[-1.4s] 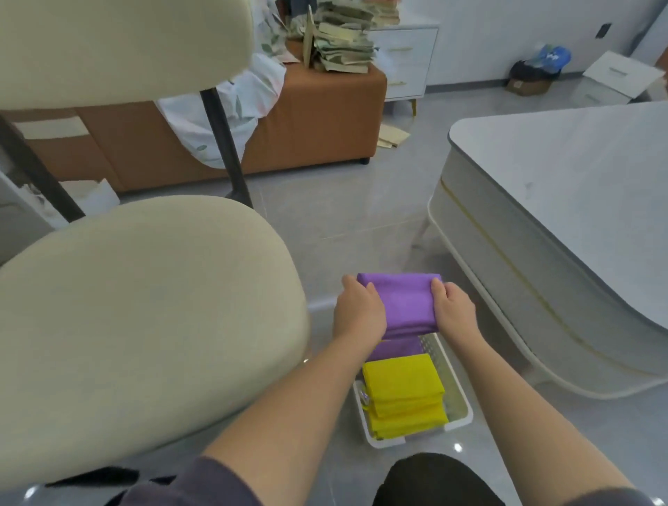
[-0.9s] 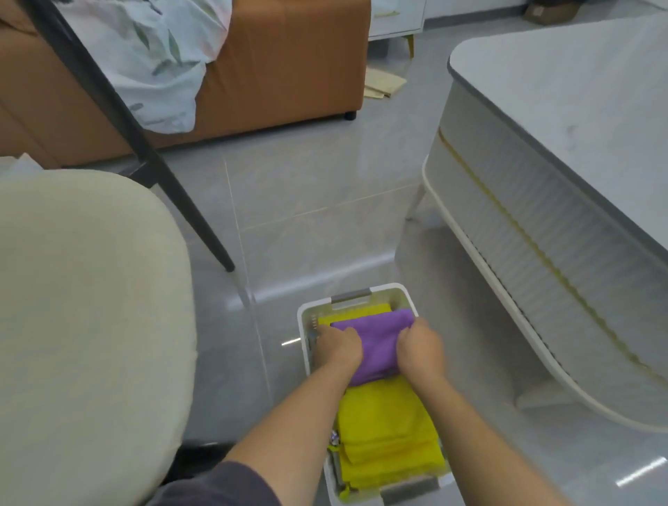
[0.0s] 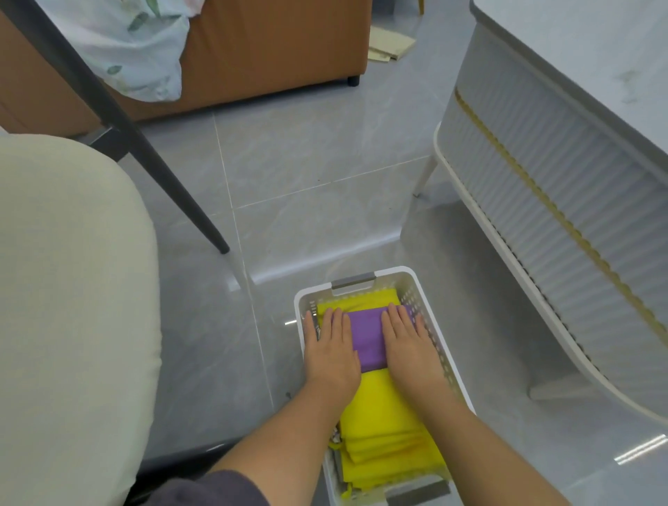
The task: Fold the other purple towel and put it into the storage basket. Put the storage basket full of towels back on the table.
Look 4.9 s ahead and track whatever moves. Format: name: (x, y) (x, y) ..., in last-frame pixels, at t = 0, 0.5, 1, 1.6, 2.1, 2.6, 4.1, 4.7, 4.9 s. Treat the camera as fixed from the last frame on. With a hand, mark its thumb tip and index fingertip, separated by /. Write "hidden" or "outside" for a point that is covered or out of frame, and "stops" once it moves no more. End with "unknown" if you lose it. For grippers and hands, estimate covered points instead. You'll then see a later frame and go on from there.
folded purple towel: (368, 337) (372, 334) (370, 329) (333, 350) (339, 163) hidden outside outside outside
white plastic storage basket: (382, 391) (385, 389) (394, 373) (367, 370) (423, 158) hidden outside outside outside
left hand: (358, 345)/(346, 309) (308, 359)/(297, 346) (307, 299)/(312, 296) (287, 336)/(265, 334) (250, 137)/(218, 164) unknown
right hand: (390, 352)/(395, 344) (442, 356)/(440, 349) (425, 307)/(423, 297) (454, 367)/(457, 375) (612, 102)/(588, 137) unknown

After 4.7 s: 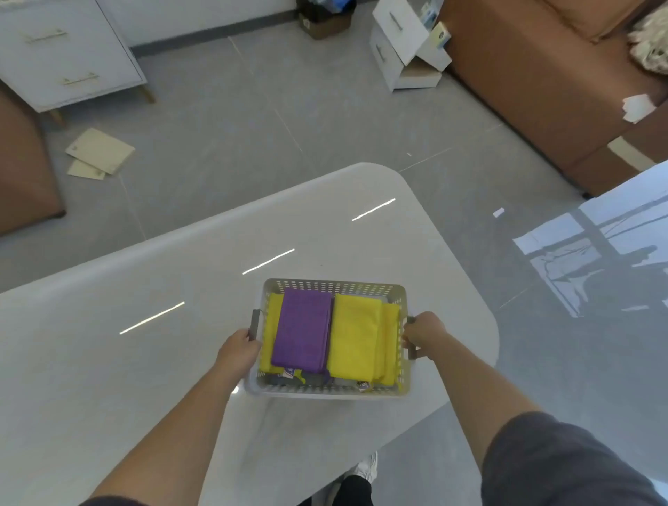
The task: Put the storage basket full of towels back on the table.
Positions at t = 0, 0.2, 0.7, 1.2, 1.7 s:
folded purple towel: (304, 331) (313, 322) (358, 259) (398, 201) (403, 185)
white plastic storage basket: (331, 338) (340, 331) (375, 285) (409, 225) (414, 208)
left hand: (254, 348)/(258, 344) (271, 357)/(269, 357) (354, 301)/(347, 294) (386, 255)/(371, 249) (388, 238)/(369, 228)
right hand: (410, 335)/(405, 336) (419, 336)/(413, 335) (440, 309)/(435, 302) (458, 264)/(457, 254) (458, 239)/(460, 234)

